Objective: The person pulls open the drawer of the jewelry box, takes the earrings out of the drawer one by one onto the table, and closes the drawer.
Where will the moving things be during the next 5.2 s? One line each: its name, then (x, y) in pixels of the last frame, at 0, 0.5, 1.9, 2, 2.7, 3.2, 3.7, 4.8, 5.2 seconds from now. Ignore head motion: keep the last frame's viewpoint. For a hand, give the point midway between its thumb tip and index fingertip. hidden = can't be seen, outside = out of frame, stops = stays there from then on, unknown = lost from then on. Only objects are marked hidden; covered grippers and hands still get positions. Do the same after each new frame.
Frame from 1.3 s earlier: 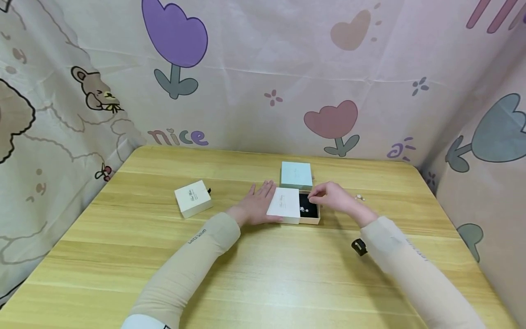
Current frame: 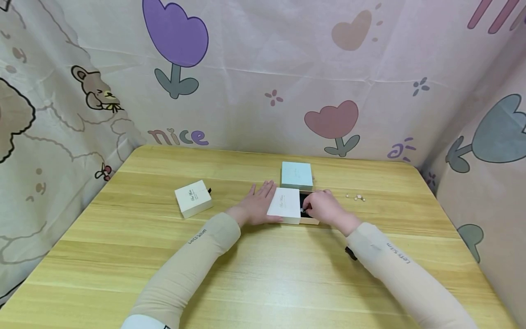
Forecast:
pearl earring: (303, 210) (305, 210) (364, 195) (364, 195) (366, 199) stops
right hand: (301, 212) (303, 209) (366, 190) (366, 191) (366, 201) (358, 177) (326, 188) unknown

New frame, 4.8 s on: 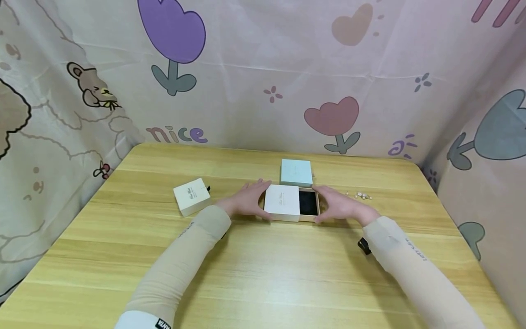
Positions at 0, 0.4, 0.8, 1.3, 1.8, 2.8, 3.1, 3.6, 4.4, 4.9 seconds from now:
pale pink jewelry box with drawer: (283, 202) (283, 202) (282, 202) (283, 203) (283, 203) (282, 204) (282, 204) (265, 199) (265, 175) (265, 174)
left hand: (267, 200) (268, 202) (268, 202) (268, 202) (268, 203) (269, 203) (271, 208) (252, 202) (251, 176) (254, 180)

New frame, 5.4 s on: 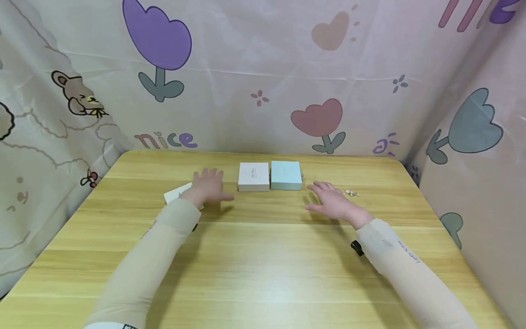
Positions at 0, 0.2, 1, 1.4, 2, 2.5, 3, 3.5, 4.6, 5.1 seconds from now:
cream jewelry box with black pull tab: (180, 196) (186, 201) (209, 204) (230, 208) (257, 206) (268, 205) (278, 203) stops
left hand: (220, 184) (191, 197) (209, 207) (232, 212) (259, 206) (270, 204) (281, 202) (277, 203) unknown
right hand: (303, 197) (303, 197) (299, 200) (297, 201) (297, 202) (298, 202) (300, 203) (303, 202) (291, 201) (290, 201)

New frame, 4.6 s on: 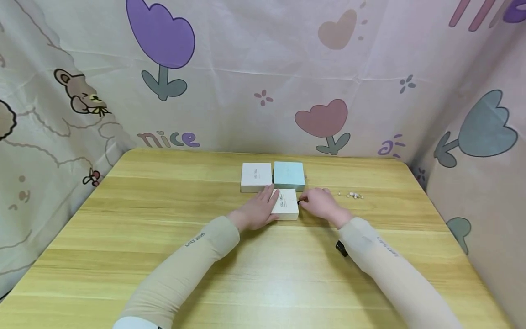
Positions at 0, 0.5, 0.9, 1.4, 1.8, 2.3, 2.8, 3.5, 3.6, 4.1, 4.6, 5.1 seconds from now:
small silver earring: hidden hidden hidden hidden (301, 199) (301, 199) (301, 199) (301, 198) (301, 198) (327, 184) (340, 197) (340, 197)
right hand: (294, 203) (293, 203) (296, 204) (303, 205) (310, 205) (310, 202) (301, 196) (300, 201) (300, 201) (324, 184) (338, 198) (339, 200)

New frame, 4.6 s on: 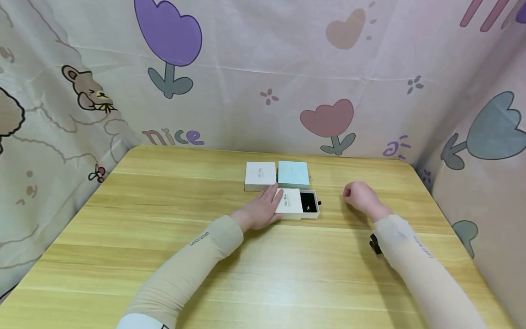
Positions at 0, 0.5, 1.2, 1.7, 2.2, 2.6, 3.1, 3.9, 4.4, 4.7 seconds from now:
small silver earring: (308, 207) (308, 207) (308, 207) (309, 208) (308, 209) (315, 201) (349, 197) (353, 200) hidden hidden
right hand: (343, 199) (343, 200) (314, 203) (305, 211) (308, 212) (312, 203) (347, 198) (349, 201) (312, 207) (310, 208)

